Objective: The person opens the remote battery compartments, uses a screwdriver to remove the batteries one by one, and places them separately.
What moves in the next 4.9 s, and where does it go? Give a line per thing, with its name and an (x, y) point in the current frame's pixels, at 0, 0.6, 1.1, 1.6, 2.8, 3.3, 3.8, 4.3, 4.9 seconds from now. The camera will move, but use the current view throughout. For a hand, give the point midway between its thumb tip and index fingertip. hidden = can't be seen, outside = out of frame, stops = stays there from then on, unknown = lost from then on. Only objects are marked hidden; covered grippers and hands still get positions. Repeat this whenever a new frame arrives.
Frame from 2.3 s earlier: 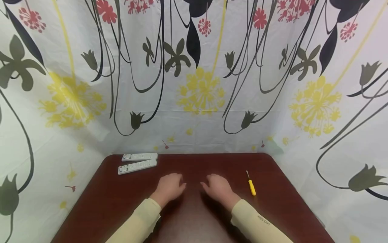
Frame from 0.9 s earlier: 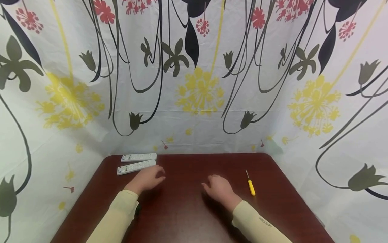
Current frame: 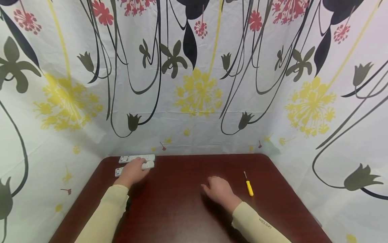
white remote control: (135, 168) (135, 168) (136, 168) (136, 168) (137, 169) (138, 169) (142, 168) (153, 168) (165, 171)
left hand: (150, 166) (143, 165) (143, 166) (142, 167) (144, 168) (144, 168) (148, 167) (160, 167) (171, 171)

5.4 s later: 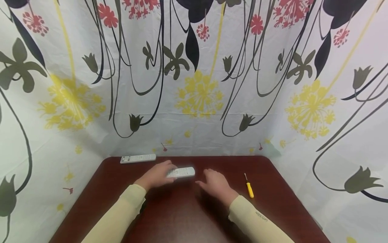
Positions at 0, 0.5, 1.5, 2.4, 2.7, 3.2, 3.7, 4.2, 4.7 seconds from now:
white remote control: (175, 173) (183, 176) (188, 178) stops
left hand: (181, 175) (187, 178) (192, 180) unknown
right hand: (204, 180) (198, 177) (195, 179) (195, 180) stops

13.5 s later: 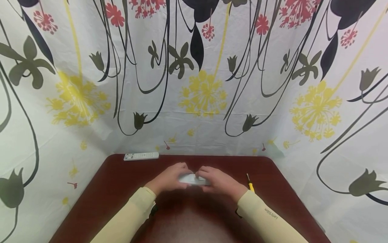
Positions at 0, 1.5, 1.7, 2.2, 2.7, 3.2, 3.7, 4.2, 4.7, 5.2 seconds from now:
white battery cover: (202, 178) (203, 177) (203, 176) (204, 176) (206, 173) (212, 167) (222, 163) (227, 160) (232, 158) (233, 157)
right hand: (202, 183) (201, 178) (201, 178) (201, 178) (205, 174) (213, 169) (223, 164) (230, 161) (235, 160) (237, 158)

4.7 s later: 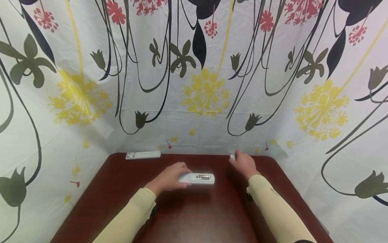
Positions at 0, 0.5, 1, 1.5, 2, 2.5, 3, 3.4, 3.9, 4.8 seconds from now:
white battery cover: (234, 157) (235, 156) (237, 159) (237, 159) (237, 162) stops
left hand: (195, 180) (195, 180) (195, 180) (193, 179) (194, 179) (195, 179) (195, 178) (195, 178) (195, 179) (195, 172)
right hand: (237, 159) (240, 158) (241, 161) (241, 163) (241, 167) (237, 163) (209, 168) (203, 179) (203, 179) (206, 173)

